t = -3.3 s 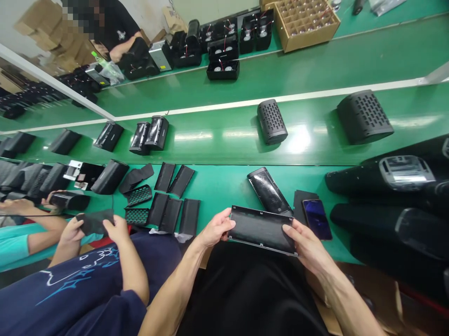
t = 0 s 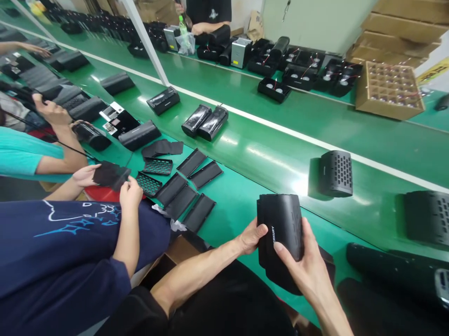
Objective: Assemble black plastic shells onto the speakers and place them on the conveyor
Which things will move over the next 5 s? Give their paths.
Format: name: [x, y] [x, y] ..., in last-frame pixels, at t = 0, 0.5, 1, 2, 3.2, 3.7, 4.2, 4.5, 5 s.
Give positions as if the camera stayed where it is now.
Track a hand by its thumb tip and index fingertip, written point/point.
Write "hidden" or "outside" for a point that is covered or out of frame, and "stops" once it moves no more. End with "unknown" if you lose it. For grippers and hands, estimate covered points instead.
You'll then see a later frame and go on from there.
black speaker with glossy front: [283, 238] [280, 241] [284, 234] [283, 246] [308, 279] [289, 267] [290, 260] [292, 254] [311, 175]
black perforated plastic shell: hidden [263, 239] [271, 233] [290, 248] [314, 294] [295, 265] [295, 257] [295, 252] [315, 175]
right hand: [278, 239]/[305, 218] [274, 236]/[301, 221] [278, 258]/[295, 238] [291, 262]/[275, 247] [314, 301]/[313, 280] [303, 273]/[293, 267] [300, 267]/[290, 263] [298, 267]/[289, 262] [315, 189]/[309, 192]

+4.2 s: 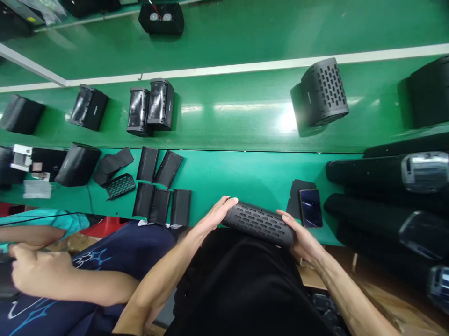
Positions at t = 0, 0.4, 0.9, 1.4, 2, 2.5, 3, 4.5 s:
black speaker with glossy front: [258, 225] [258, 219] [254, 121] [360, 97] stops
black perforated plastic shell: [258, 223] [258, 217] [257, 118] [369, 93] stops
black perforated plastic shell: [168, 168] [168, 168] [168, 168] [170, 171] [244, 192] [258, 216] [263, 229] [263, 226]
left hand: [235, 198]/[235, 205] [233, 196]/[233, 205] [198, 175]/[200, 176] [171, 159]/[166, 157] [225, 184]/[219, 178] [234, 208]/[227, 209] [231, 223]/[230, 222] [232, 225]/[232, 220]
right hand: [281, 215]/[276, 212] [280, 215]/[275, 211] [273, 133]/[271, 138] [267, 158]/[270, 161] [270, 199]/[264, 193] [288, 217]/[287, 216] [290, 223]/[292, 224] [293, 217]/[289, 217]

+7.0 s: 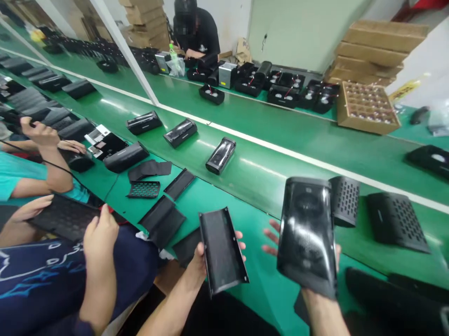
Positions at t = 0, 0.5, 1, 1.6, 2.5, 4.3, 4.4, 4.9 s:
black perforated plastic shell: [222, 250] hidden hidden [260, 291] outside [284, 301] [286, 283] outside
black speaker with glossy front: [307, 235] [309, 320] [286, 319] [281, 313] outside [286, 307] [285, 289] [283, 335]
right hand: [342, 243]/[294, 219] [303, 306]/[317, 259] [283, 306]/[305, 260] [284, 299]/[300, 260] outside [304, 311]/[289, 310] [307, 309]/[281, 299] outside/[307, 296]

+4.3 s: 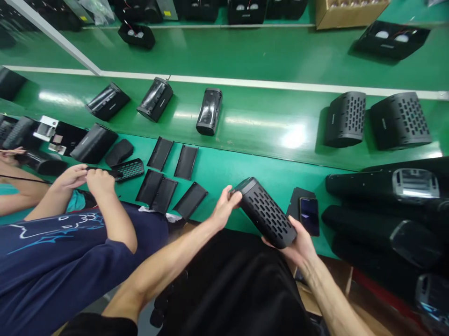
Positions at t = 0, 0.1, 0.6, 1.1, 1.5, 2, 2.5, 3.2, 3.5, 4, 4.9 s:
black perforated plastic shell: [268, 214] [265, 199] [258, 240] [260, 236] [262, 243] [263, 226] [260, 229] [257, 228] [257, 239] stops
black speaker with glossy front: [265, 214] [259, 200] [259, 228] [261, 224] [264, 228] [264, 221] [261, 223] [258, 219] [260, 225] stops
right hand: [283, 214]/[273, 218] [284, 210]/[265, 212] [278, 236]/[284, 203] [279, 230]/[285, 213] [283, 240]/[290, 214] [279, 221]/[279, 214] [276, 222]/[279, 214] [275, 222]/[282, 207] [276, 234]/[285, 213] [278, 237]/[286, 212] [283, 238]/[283, 216]

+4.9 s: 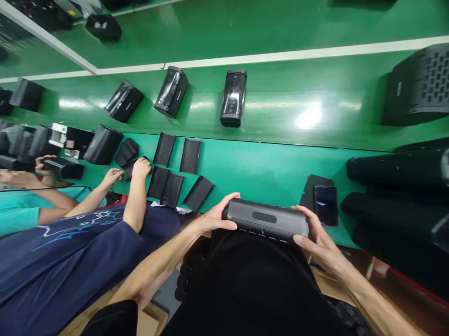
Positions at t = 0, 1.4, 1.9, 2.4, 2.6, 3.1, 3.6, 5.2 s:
black perforated plastic shell: [265, 234] [266, 229] [264, 179] [264, 180] [265, 197] [260, 179] [260, 192] [329, 87]
black speaker with glossy front: [267, 220] [268, 216] [265, 167] [264, 170] [265, 189] [262, 171] [265, 184] [322, 94]
left hand: [238, 228]/[239, 196] [239, 220]/[239, 196] [247, 178]/[243, 156] [260, 176]/[256, 167] [249, 205]/[260, 193] [241, 151]/[243, 152] [247, 169]/[246, 157] [207, 179]/[209, 176]
right hand: [293, 231]/[293, 208] [289, 226]/[292, 205] [281, 168]/[287, 158] [275, 162]/[279, 155] [283, 198]/[286, 184] [271, 177]/[267, 163] [278, 192]/[268, 176] [284, 147]/[290, 145]

